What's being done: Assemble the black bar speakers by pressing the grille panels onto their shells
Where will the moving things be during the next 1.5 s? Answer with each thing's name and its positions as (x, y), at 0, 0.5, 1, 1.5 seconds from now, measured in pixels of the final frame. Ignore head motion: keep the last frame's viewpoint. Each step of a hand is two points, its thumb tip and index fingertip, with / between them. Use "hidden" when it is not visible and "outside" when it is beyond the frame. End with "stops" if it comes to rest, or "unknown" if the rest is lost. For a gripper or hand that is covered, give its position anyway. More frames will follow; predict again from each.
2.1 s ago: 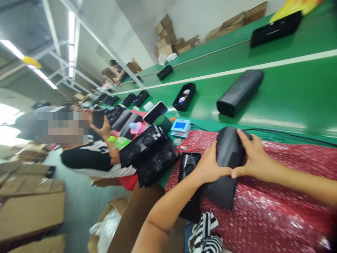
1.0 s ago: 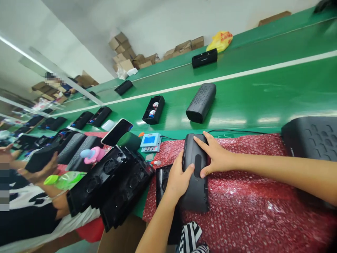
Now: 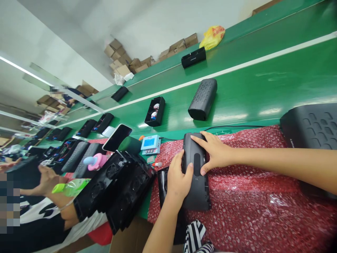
left hand: (189, 164)/(183, 152) (189, 165)/(183, 152) (198, 166)/(186, 152) (195, 166)/(186, 152)

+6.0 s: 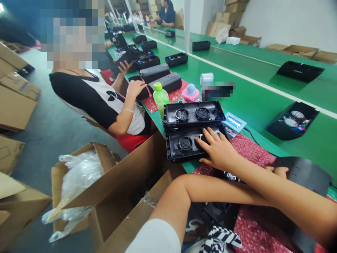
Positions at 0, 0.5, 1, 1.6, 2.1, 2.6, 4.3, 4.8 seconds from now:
black bar speaker: hidden hidden (308, 203) outside outside outside outside outside
black speaker shell with two drivers: (293, 121) (293, 121) (293, 121) (293, 121) (293, 121) (293, 121) hidden (271, 201)
black grille panel: (224, 197) (224, 197) (224, 197) (224, 197) (224, 197) (224, 197) (225, 185) (230, 187)
right hand: (202, 158)/(196, 138) (246, 151)/(231, 133) (320, 195)/(303, 188) outside outside outside unknown

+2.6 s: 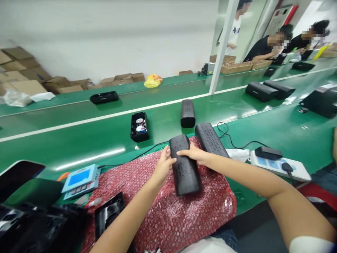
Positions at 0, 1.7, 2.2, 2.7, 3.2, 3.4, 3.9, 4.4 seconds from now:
black speaker shell with two drivers: (140, 126) hidden (150, 198) (139, 213) (133, 211) (131, 211) stops
black grille panel: (111, 223) (109, 252) outside outside outside outside outside outside
left hand: (176, 159)/(168, 147) outside/(105, 246) unknown

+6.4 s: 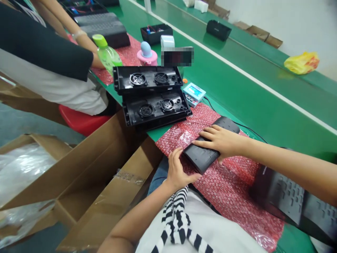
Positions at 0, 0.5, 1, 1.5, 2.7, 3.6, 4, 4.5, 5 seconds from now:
black bar speaker: (279, 190) (279, 190) (279, 190) (279, 190) (279, 190) (279, 190) (279, 190) (292, 181) (285, 177)
black grille panel: (212, 145) (212, 145) (211, 143) (207, 146) (204, 128) (204, 127) (199, 125) stops
left hand: (201, 175)/(182, 150) (201, 177)/(184, 149) (198, 173)/(184, 148) (191, 163)/(185, 147) (205, 141)/(205, 114) (205, 141)/(205, 116) (201, 135)/(202, 113) stops
right hand: (216, 160)/(193, 142) (216, 160)/(193, 144) (212, 163)/(192, 143) (204, 128)/(201, 108) (216, 129)/(222, 111) (215, 129)/(221, 111) (254, 134)/(256, 124) (295, 186)/(305, 175) (286, 185)/(298, 178)

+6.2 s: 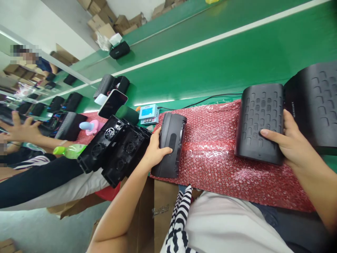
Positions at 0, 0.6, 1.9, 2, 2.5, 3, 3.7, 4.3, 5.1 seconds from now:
black bar speaker: (261, 124) (261, 124) (251, 112) (224, 100) (202, 121) (196, 119) (194, 120) (194, 120) (197, 122)
black grille panel: (161, 143) (161, 142) (185, 151) (179, 172) stops
left hand: (170, 149)/(160, 128) (169, 148)/(160, 128) (193, 146)/(176, 120) (195, 144)/(176, 108) (191, 127)/(181, 95) (180, 119)/(180, 100) (177, 121)/(179, 100) (175, 119)/(181, 103) (176, 120)/(191, 115)
right hand: (260, 131)/(272, 109) (260, 131)/(273, 109) (259, 132)/(279, 81) (224, 138)/(269, 61) (213, 101)/(206, 63) (197, 98)/(201, 68) (196, 123)/(207, 68) (200, 122)/(203, 68) (199, 129)/(211, 72)

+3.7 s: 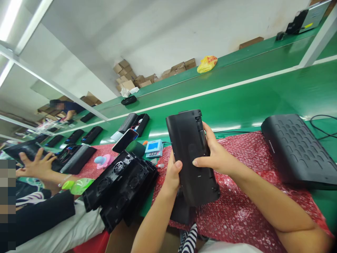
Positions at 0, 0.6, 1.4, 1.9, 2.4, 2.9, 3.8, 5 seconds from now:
black bar speaker: (193, 157) (193, 158) (195, 159) (195, 160) (195, 161) (195, 160) (195, 160) (209, 129)
black grille panel: (182, 207) (182, 207) (182, 207) (182, 207) (182, 207) (182, 207) (182, 207) (181, 187)
left hand: (180, 160)/(182, 142) (179, 158)/(183, 143) (180, 159)/(191, 154) (181, 161)/(192, 155) (181, 161)/(192, 155) (180, 161)/(192, 155) (180, 162)/(192, 153) (180, 172)/(169, 156)
right hand: (193, 162)/(199, 123) (195, 161)/(197, 122) (196, 166)/(203, 124) (196, 168)/(203, 125) (197, 168)/(203, 125) (197, 168)/(202, 124) (196, 168)/(203, 124) (223, 129)/(198, 134)

